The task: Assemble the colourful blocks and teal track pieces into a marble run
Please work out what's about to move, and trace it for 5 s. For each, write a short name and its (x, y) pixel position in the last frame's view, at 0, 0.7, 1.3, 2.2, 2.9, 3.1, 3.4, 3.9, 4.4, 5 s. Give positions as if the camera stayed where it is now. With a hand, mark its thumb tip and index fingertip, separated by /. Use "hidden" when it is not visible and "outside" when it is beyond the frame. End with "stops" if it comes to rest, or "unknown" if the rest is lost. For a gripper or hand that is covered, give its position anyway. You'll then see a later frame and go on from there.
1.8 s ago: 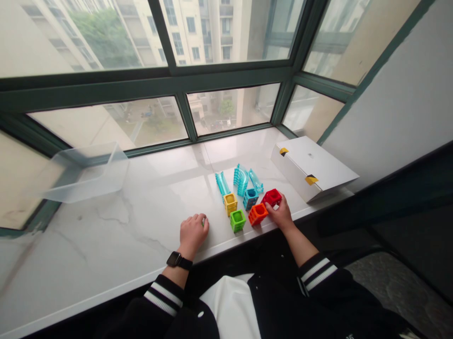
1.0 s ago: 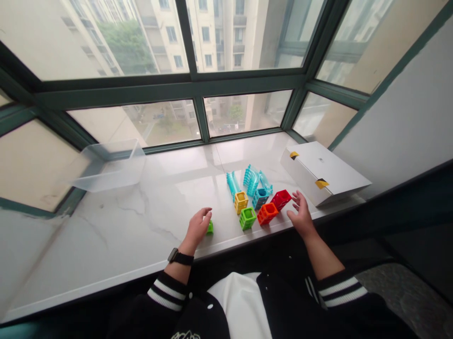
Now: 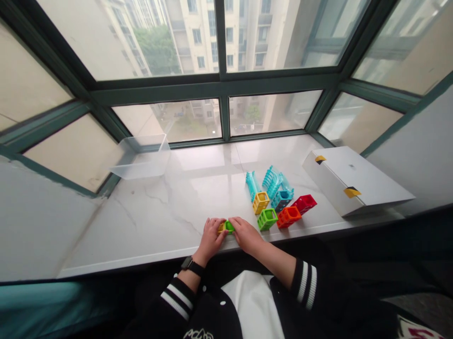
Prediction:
green cube block: (229, 227) (235, 228) (232, 224) (251, 224) (267, 226) (268, 220) (272, 214) (285, 205) (279, 207) (274, 211)
left hand: (226, 231)/(226, 222) (220, 224)/(218, 218) (219, 226)/(216, 215) (245, 234)/(243, 218) (258, 232)/(260, 217) (261, 229)/(260, 214) (266, 223)/(263, 208) (273, 222)/(267, 204) (267, 224)/(264, 208) (266, 223)/(266, 212)
right hand: (235, 233)/(226, 221) (239, 234)/(235, 224) (239, 235)/(235, 218) (256, 235)/(254, 211) (266, 234)/(263, 217) (267, 229)/(265, 212) (271, 223)/(270, 203) (281, 214)/(283, 195) (276, 216)/(276, 198) (270, 218)/(269, 202)

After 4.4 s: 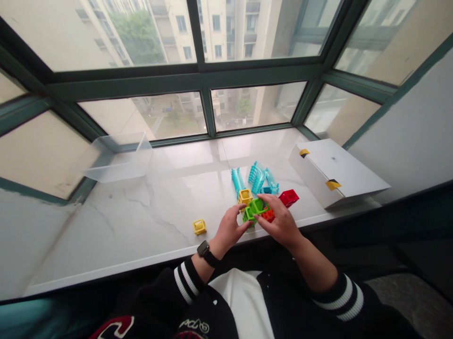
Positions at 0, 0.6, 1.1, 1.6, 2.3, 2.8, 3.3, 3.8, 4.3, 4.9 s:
yellow cube block: (199, 227) (199, 227) (199, 227) (199, 227) (199, 228) (209, 226) (222, 221) (229, 221) (233, 215) (237, 195)
left hand: (251, 222)/(247, 206) (250, 221)/(249, 209) (250, 222)/(249, 210) (250, 222)/(249, 210) (199, 232)/(198, 221) (209, 227)/(207, 218) (219, 224)/(220, 209) (229, 226)/(227, 207) (234, 224)/(231, 205) (230, 185)/(241, 190)
right hand: (258, 214)/(257, 196) (253, 216)/(251, 200) (252, 216)/(251, 201) (252, 216)/(251, 201) (250, 219)/(255, 196) (248, 225)/(246, 211) (239, 229)/(232, 222) (242, 221)/(234, 221) (241, 215)/(234, 213) (246, 200)/(238, 186)

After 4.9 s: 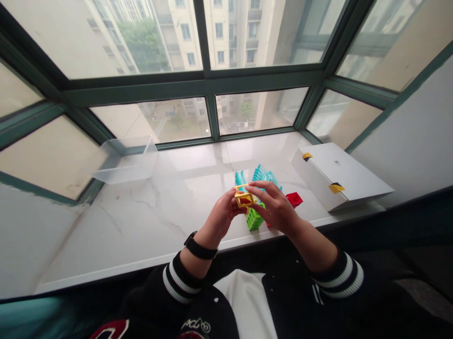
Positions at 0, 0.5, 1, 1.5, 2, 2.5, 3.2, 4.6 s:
yellow cube block: (243, 197) (260, 180) (252, 193) stops
left hand: (236, 187)/(247, 192) (247, 203)/(242, 189) (249, 205)/(249, 194) (250, 204)/(248, 194) (250, 204)/(249, 193) (246, 206)/(245, 193) (208, 225)/(212, 218) (212, 234)/(213, 218)
right hand: (252, 202)/(244, 188) (263, 186)/(259, 174) (259, 195)/(251, 187) (257, 197)/(249, 188) (256, 197)/(249, 187) (257, 197)/(250, 187) (257, 188)/(251, 174) (227, 236)/(215, 227)

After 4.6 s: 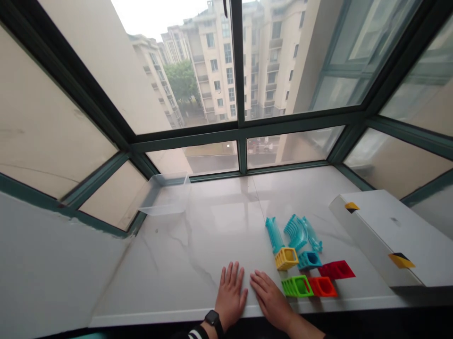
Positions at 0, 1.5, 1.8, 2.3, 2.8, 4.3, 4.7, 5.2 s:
green cube block: (302, 285) (302, 285) (302, 285) (302, 285) (302, 284) (261, 276) (254, 271) (255, 273)
green cube block: (294, 286) (294, 286) (294, 286) (294, 286) (296, 287) (245, 258) stops
green cube block: (290, 287) (290, 287) (290, 287) (290, 287) (292, 286) hidden hidden (228, 264)
left hand: (244, 289)/(245, 269) (245, 279)/(244, 265) (246, 276)/(246, 264) (247, 276)/(246, 264) (248, 277)/(246, 264) (243, 263)/(242, 248) (245, 262)/(241, 245) (232, 269)/(230, 261)
right hand: (260, 294)/(247, 281) (260, 291)/(249, 280) (257, 313)/(245, 298) (307, 291)/(299, 278) (306, 290)/(292, 276) (258, 277)/(258, 262) (252, 275)/(249, 256) (253, 274)/(249, 254)

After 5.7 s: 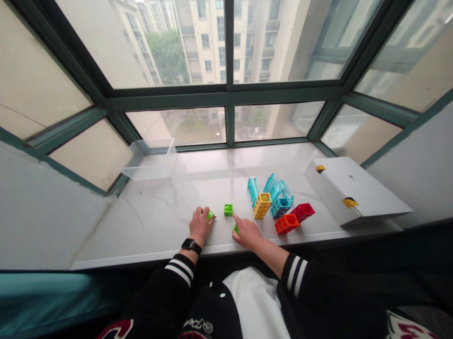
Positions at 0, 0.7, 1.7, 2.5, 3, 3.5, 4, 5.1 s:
green cube block: (210, 215) (209, 214) (206, 203) stops
orange cube block: (291, 221) (291, 221) (287, 223) (238, 213) (241, 213) (240, 214) (238, 215) hidden
orange cube block: (285, 224) (285, 224) (281, 227) (217, 218) (219, 220) stops
orange cube block: (279, 227) (279, 227) (276, 230) (211, 217) (205, 217) (200, 218) (195, 218) (190, 217)
blue cube block: (284, 203) (284, 203) (284, 203) (284, 203) (284, 203) (284, 203) (284, 203) (234, 214)
blue cube block: (279, 208) (279, 208) (279, 208) (279, 208) (279, 208) (279, 208) (279, 208) (212, 208)
left hand: (213, 216)/(209, 212) (207, 217)/(206, 211) (226, 229)/(227, 218) (220, 221)/(217, 212) (220, 226)/(217, 213) (199, 206)/(196, 204) (192, 210)/(193, 207) (214, 212)/(210, 202)
right hand: (234, 232)/(234, 216) (231, 231)/(230, 220) (288, 227)/(278, 215) (237, 218)/(237, 208) (240, 218)/(241, 209) (240, 216)/(240, 208) (287, 201)/(285, 190) (234, 220)/(234, 210)

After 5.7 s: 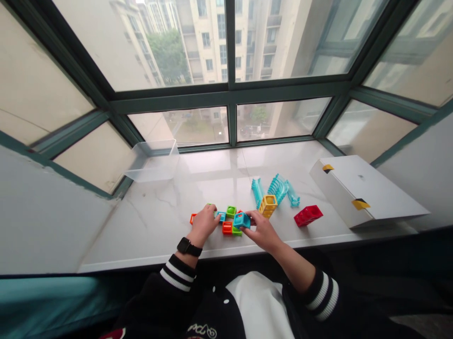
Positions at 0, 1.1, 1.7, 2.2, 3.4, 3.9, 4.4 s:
green cube block: (237, 231) (237, 231) (237, 231) (237, 231) (220, 242) (221, 241) (224, 237)
orange cube block: (227, 228) (227, 228) (227, 228) (227, 228) (214, 231) (215, 230) (216, 227)
orange cube block: (193, 218) (204, 216) (212, 216) (208, 212) stops
blue cube block: (241, 220) (226, 198) (227, 194) (230, 208) (230, 204) (231, 207) (229, 207)
blue cube block: hidden (218, 232) (217, 230) (216, 228) (209, 230) (209, 229) (211, 225)
left hand: (220, 214)/(217, 211) (212, 229)/(208, 215) (210, 232)/(215, 217) (211, 225)/(209, 214) (217, 234)/(210, 216) (218, 232)/(210, 216) (220, 228)/(210, 216)
right hand: (242, 227)/(242, 217) (226, 202)/(231, 197) (227, 197)/(230, 191) (229, 212)/(231, 207) (231, 207)/(233, 202) (233, 210)/(234, 203) (234, 217)/(236, 205)

